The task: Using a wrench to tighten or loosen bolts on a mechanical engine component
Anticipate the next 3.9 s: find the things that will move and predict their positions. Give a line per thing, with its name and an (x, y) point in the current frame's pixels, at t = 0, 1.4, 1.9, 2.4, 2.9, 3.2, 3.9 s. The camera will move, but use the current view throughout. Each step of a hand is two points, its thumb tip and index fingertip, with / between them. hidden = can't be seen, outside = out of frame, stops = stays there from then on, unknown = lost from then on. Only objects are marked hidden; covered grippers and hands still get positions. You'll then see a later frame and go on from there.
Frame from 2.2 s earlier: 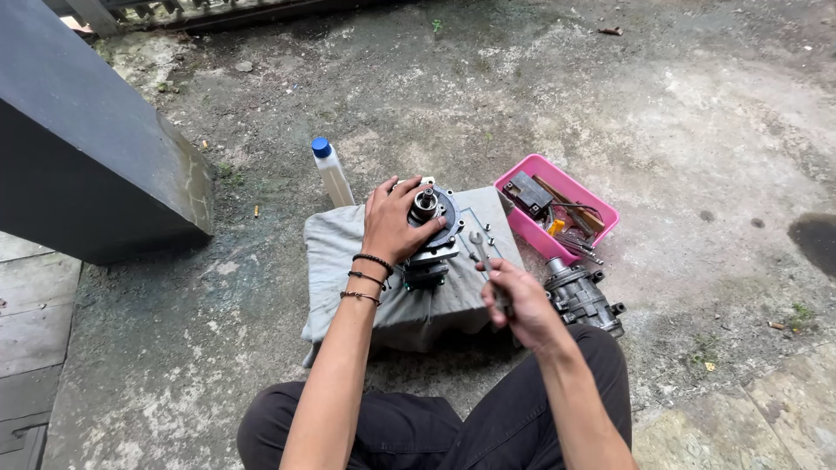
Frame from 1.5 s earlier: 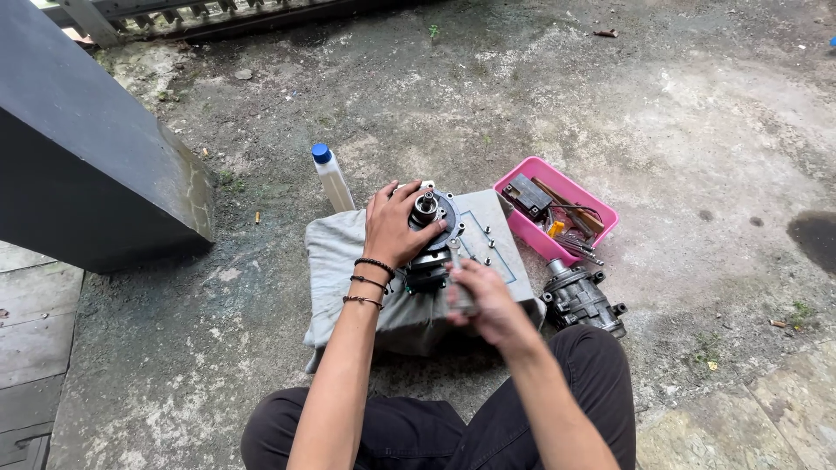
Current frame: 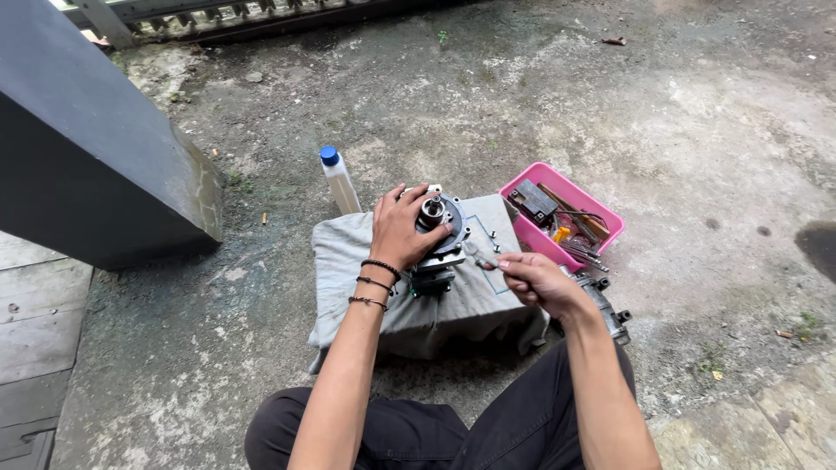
silver open-ended wrench: (502, 266) (530, 256) (469, 281) (445, 280) (436, 274) (516, 270) (454, 281)
right hand: (504, 262)/(491, 261) (530, 248)/(522, 252) (470, 281)/(462, 269) (445, 275)/(441, 271) (434, 268)/(434, 264) (515, 257)/(506, 258) (455, 275)/(449, 271)

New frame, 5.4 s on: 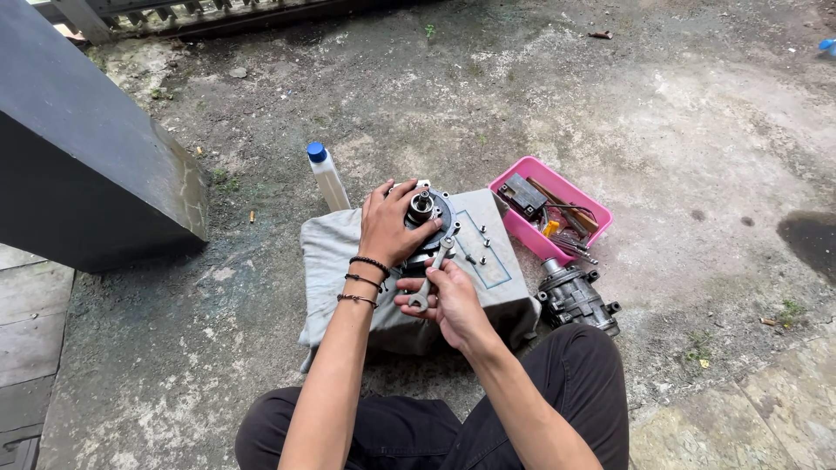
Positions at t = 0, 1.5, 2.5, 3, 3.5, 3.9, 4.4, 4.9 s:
silver open-ended wrench: (432, 273) (446, 275) (444, 277) (535, 236) (459, 276) (437, 276) (545, 246) (456, 278)
right hand: (432, 268)/(430, 263) (444, 265)/(440, 263) (444, 272)/(440, 269) (543, 237)/(530, 235) (459, 274)/(452, 267) (434, 273)/(429, 270) (549, 237)/(534, 235) (457, 275)/(449, 270)

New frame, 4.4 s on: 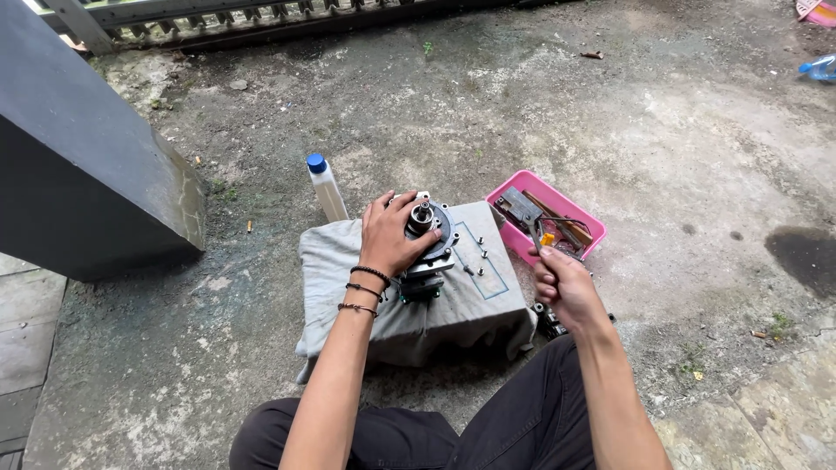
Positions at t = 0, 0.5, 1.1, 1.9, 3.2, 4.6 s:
silver open-ended wrench: (542, 257) (454, 288) (456, 287) (447, 291) (490, 267) (486, 254)
right hand: (546, 249)/(531, 247) (455, 285)/(448, 280) (449, 275)/(444, 275) (447, 288)/(438, 280) (492, 268)/(489, 278) (485, 261)/(487, 269)

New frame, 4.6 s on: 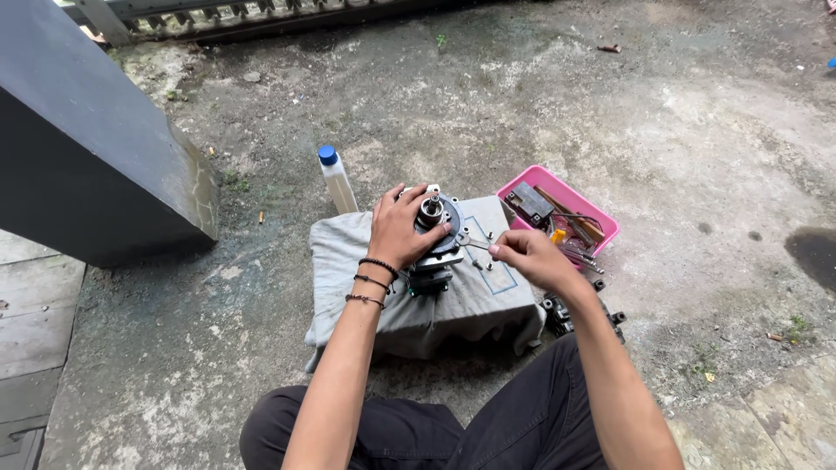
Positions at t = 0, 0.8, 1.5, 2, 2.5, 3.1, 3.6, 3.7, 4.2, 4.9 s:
silver open-ended wrench: (494, 248) (483, 271) (482, 274) (475, 273) (496, 236) (474, 277) (472, 276) (473, 276) (517, 249) (466, 281)
right hand: (493, 255)/(495, 263) (477, 272)/(481, 283) (476, 277)/(476, 279) (471, 273)/(475, 273) (492, 236)/(497, 234) (472, 275)/(467, 283) (468, 275)/(460, 286) (466, 276)/(461, 284) (514, 253)/(506, 253) (461, 275)/(457, 277)

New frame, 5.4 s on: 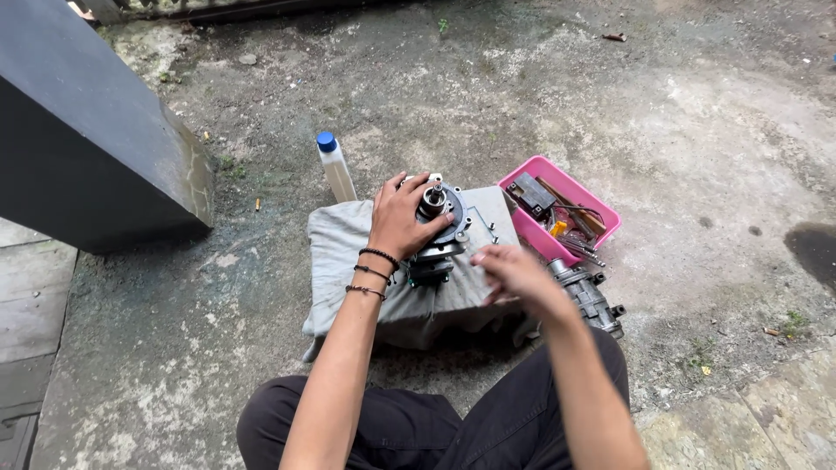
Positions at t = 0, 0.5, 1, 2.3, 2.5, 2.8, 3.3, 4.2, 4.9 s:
silver open-ended wrench: (485, 265) (492, 269) (465, 276) (467, 275) (455, 273) (477, 269) (492, 268) (455, 272) (474, 276)
right hand: (478, 257)/(473, 261) (498, 267)/(490, 262) (467, 271)/(464, 264) (467, 269)/(461, 262) (456, 265)/(454, 259) (472, 259)/(472, 253) (494, 261)/(486, 259) (454, 256)/(448, 255) (477, 270)/(469, 264)

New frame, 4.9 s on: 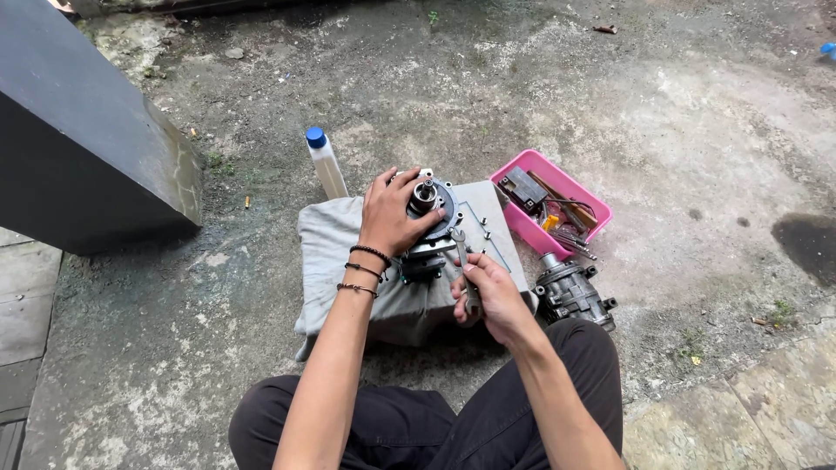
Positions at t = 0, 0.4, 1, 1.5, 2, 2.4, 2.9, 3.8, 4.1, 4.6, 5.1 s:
silver open-ended wrench: (465, 270) (443, 267) (495, 262) (451, 269) (436, 265) (516, 261) (454, 272) (500, 279) (466, 268) (437, 267) (427, 262)
right hand: (467, 264)/(459, 259) (446, 259)/(443, 254) (495, 257)/(485, 249) (451, 261)/(448, 255) (435, 258)/(437, 252) (520, 248)/(510, 242) (453, 265)/(452, 258) (499, 272)/(491, 269) (465, 265)/(456, 262) (437, 255)/(436, 253) (429, 249)/(427, 248)

